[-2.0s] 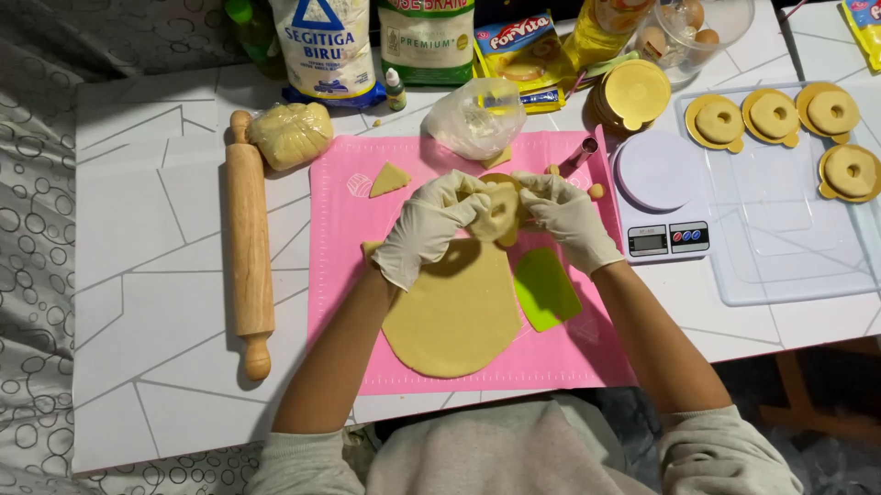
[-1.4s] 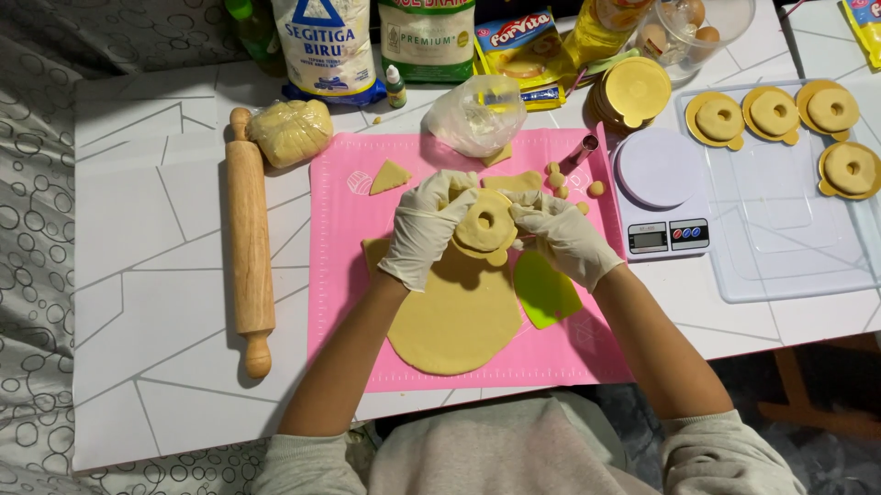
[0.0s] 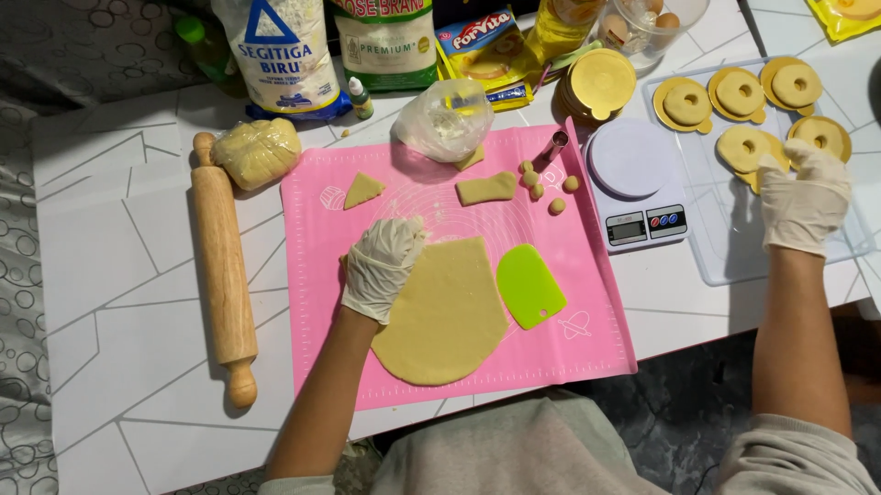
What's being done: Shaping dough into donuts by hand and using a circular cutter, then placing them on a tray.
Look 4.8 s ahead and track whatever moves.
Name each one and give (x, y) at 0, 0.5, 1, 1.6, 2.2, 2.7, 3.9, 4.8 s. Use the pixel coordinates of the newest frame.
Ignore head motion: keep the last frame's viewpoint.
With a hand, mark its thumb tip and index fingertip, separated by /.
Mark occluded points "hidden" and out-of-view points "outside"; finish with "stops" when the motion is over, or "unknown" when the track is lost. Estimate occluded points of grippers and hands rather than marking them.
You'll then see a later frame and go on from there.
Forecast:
dough donut on gold cardboard base: (749, 150) (742, 145) (726, 152) (742, 160) (741, 159) (751, 152) stops
yellow dough scrap lump: (471, 158) (471, 158) (471, 158) (471, 158) (471, 158) (471, 158) (473, 157) (443, 179)
left hand: (369, 249)/(376, 237) (417, 242)/(404, 225) (413, 235)/(414, 229) (413, 235)/(415, 224) (414, 234)/(412, 228) (417, 234)/(412, 233) (463, 165)/(450, 142) (451, 184)/(441, 175)
right hand: (768, 155)/(786, 142) (712, 153)/(740, 111) (720, 145)/(745, 143) (759, 145)/(774, 150) (768, 177)/(758, 173) (734, 178)/(749, 172) (562, 210)/(569, 219) (574, 212)/(572, 214)

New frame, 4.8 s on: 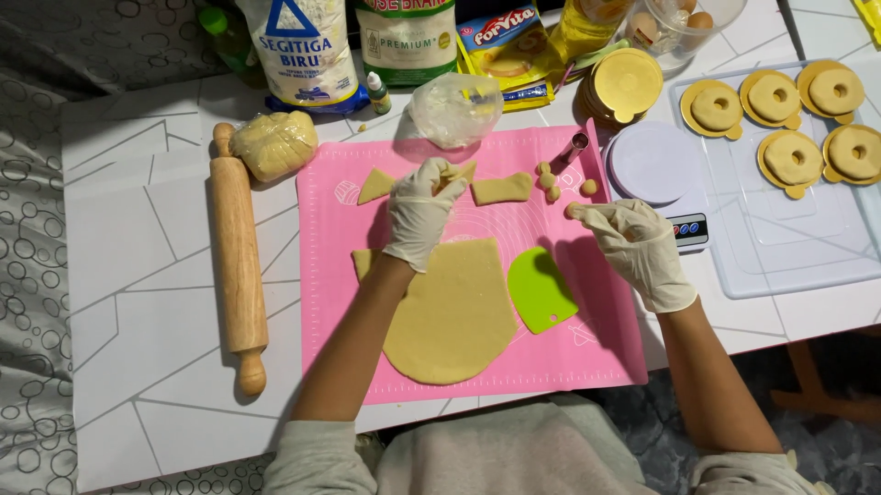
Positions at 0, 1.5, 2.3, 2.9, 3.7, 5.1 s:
yellow dough scrap lump: (458, 175) (418, 216) (385, 187) (501, 250) (658, 168) (658, 168)
triangular dough scrap: (376, 186) (376, 186) (395, 185) hidden hidden hidden
left hand: (466, 180)/(456, 170) (414, 208)/(413, 211) (395, 196)/(372, 181) (497, 265)/(492, 249) (415, 228)/(399, 248) (428, 240)/(401, 268)
right hand: (591, 214)/(588, 215) (677, 242)/(669, 235) (700, 241)/(696, 232) (498, 262)/(500, 243) (767, 151)/(758, 148) (511, 322)/(551, 241)

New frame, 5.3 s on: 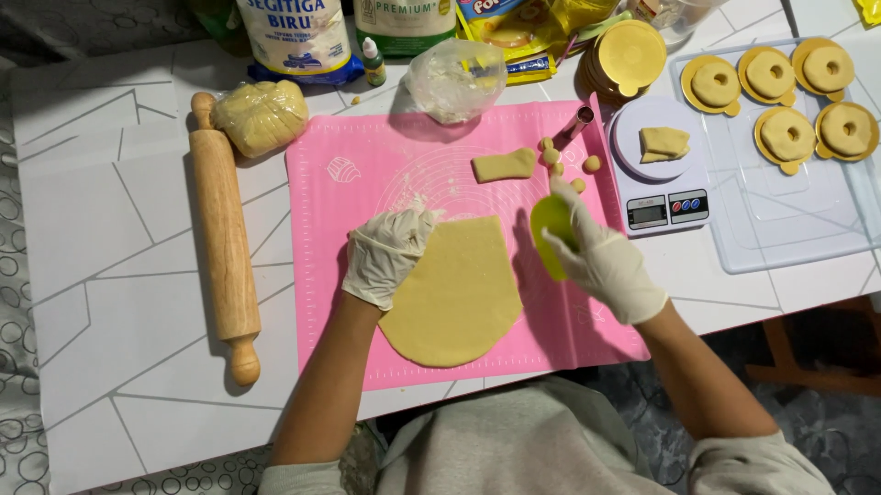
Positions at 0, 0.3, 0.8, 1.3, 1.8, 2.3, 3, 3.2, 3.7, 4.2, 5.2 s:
green plastic dough scraper: (553, 237) (516, 159) (498, 155) (535, 237) (535, 247) stops
small square dough piece: (485, 169) (485, 169) (485, 169) (485, 169) (482, 172) (541, 154) (660, 108) (660, 108) (660, 108) (653, 109) (677, 128)
left hand: (430, 218)/(402, 250) (430, 214)/(401, 247) (430, 215)/(401, 247) (431, 214)/(401, 245) (430, 216)/(403, 244) (432, 215)/(407, 239) (419, 215)/(421, 216) (434, 217)/(406, 242) stops
right hand: (544, 244)/(557, 184) (530, 154)/(535, 139) (498, 153)/(495, 102) (532, 219)/(525, 184) (492, 195)/(486, 149) (528, 172)/(535, 168) (765, 77)/(744, 93) (804, 99)/(785, 119) (800, 102)/(777, 114) (696, 109)/(707, 111) (671, 140)/(678, 146)

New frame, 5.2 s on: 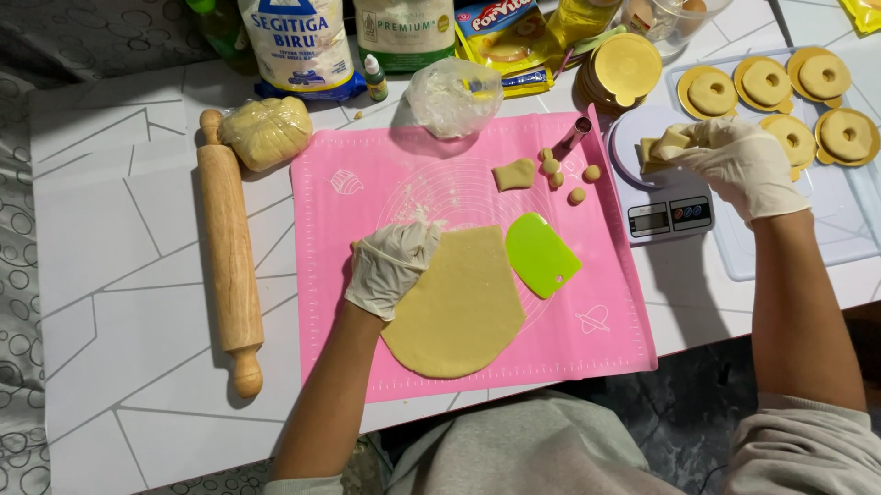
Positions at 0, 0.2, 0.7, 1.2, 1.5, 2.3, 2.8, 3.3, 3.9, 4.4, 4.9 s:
yellow dough scrap lump: (662, 153) (664, 155) (665, 157) (440, 164) (419, 125) (410, 124) (487, 100) (465, 110) (466, 106) (467, 110) (441, 95)
left hand: (430, 228)/(408, 255) (431, 229)/(409, 255) (434, 228)/(416, 258) (476, 179)/(457, 138) (420, 128)/(404, 113) (411, 124)/(403, 115) (368, 113)/(387, 116) (361, 114)/(382, 116) (366, 119)/(383, 116) (376, 118)/(390, 128) (381, 119)/(391, 135)
right hand: (669, 151)/(676, 157) (679, 152)/(687, 153) (655, 170)/(685, 161) (451, 184)/(444, 167) (405, 145)/(404, 99) (382, 119)/(374, 113) (488, 42)/(462, 85) (450, 63)/(443, 84) (467, 46)/(456, 112) (470, 49)/(469, 121) (434, 50)/(412, 70)

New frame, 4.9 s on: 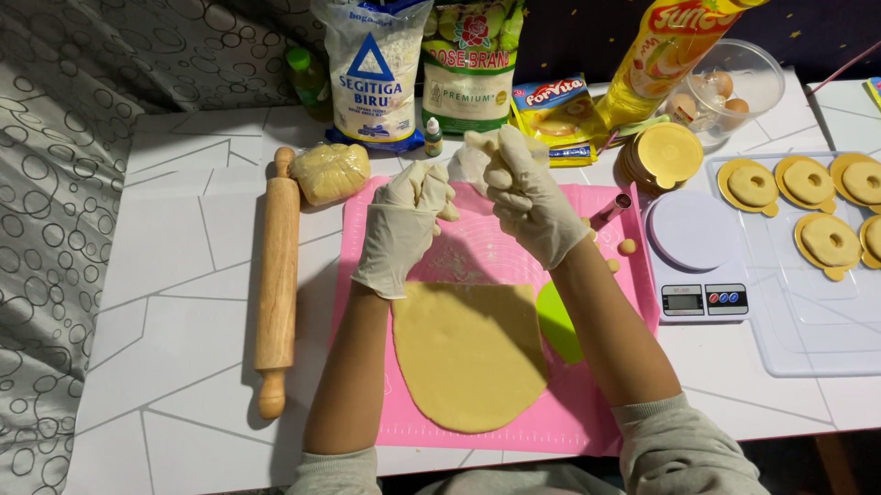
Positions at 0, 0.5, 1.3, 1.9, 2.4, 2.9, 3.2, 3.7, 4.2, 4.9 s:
yellow dough scrap lump: (498, 159) (537, 175) (458, 239) (415, 225) (418, 220) (434, 228) (435, 233) (422, 228) (426, 225) (430, 232)
left hand: (441, 174)/(447, 188) (452, 174)/(444, 205) (448, 206)/(468, 218) (409, 209)/(415, 215) (424, 227)/(429, 210) (424, 228)/(438, 217) (428, 232)/(439, 221) (407, 206)/(421, 209) (410, 213)/(437, 219) (421, 229)/(432, 225)
right hand: (498, 122)/(475, 136) (535, 117)/(537, 179) (522, 150)/(515, 153) (456, 277)/(432, 259) (450, 282)/(443, 280) (451, 209)/(451, 198) (442, 211)/(434, 205) (447, 225)/(440, 218) (435, 271)/(432, 252) (442, 224)/(444, 212)

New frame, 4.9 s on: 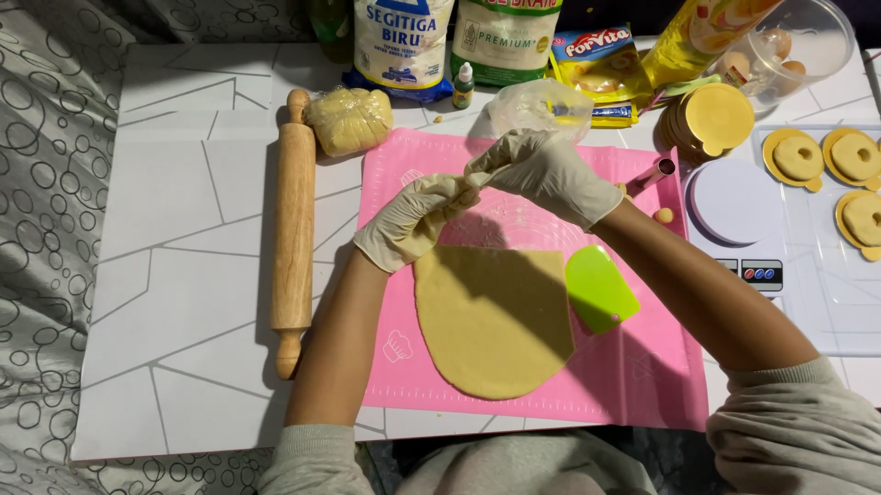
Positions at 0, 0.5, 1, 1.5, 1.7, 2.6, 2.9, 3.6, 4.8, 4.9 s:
yellow dough scrap lump: (465, 190) (460, 184) (450, 173) (436, 158) (440, 160) (452, 175) (470, 185) stops
left hand: (456, 186)/(468, 182) (456, 186)/(469, 176) (442, 166)/(456, 159) (426, 154)/(438, 153) (428, 154)/(439, 157) (451, 178)/(456, 168) (473, 200)/(475, 180) (475, 208)/(479, 182) (475, 195)/(477, 180) (479, 199)/(480, 181)
right hand: (474, 182)/(476, 168) (504, 183)/(490, 177) (527, 251)/(508, 225) (470, 230)/(457, 207) (479, 245)/(457, 236) (489, 245)/(472, 241) (511, 201)/(503, 188) (478, 185)/(459, 181) (514, 177)/(520, 172) (503, 171)/(507, 166)

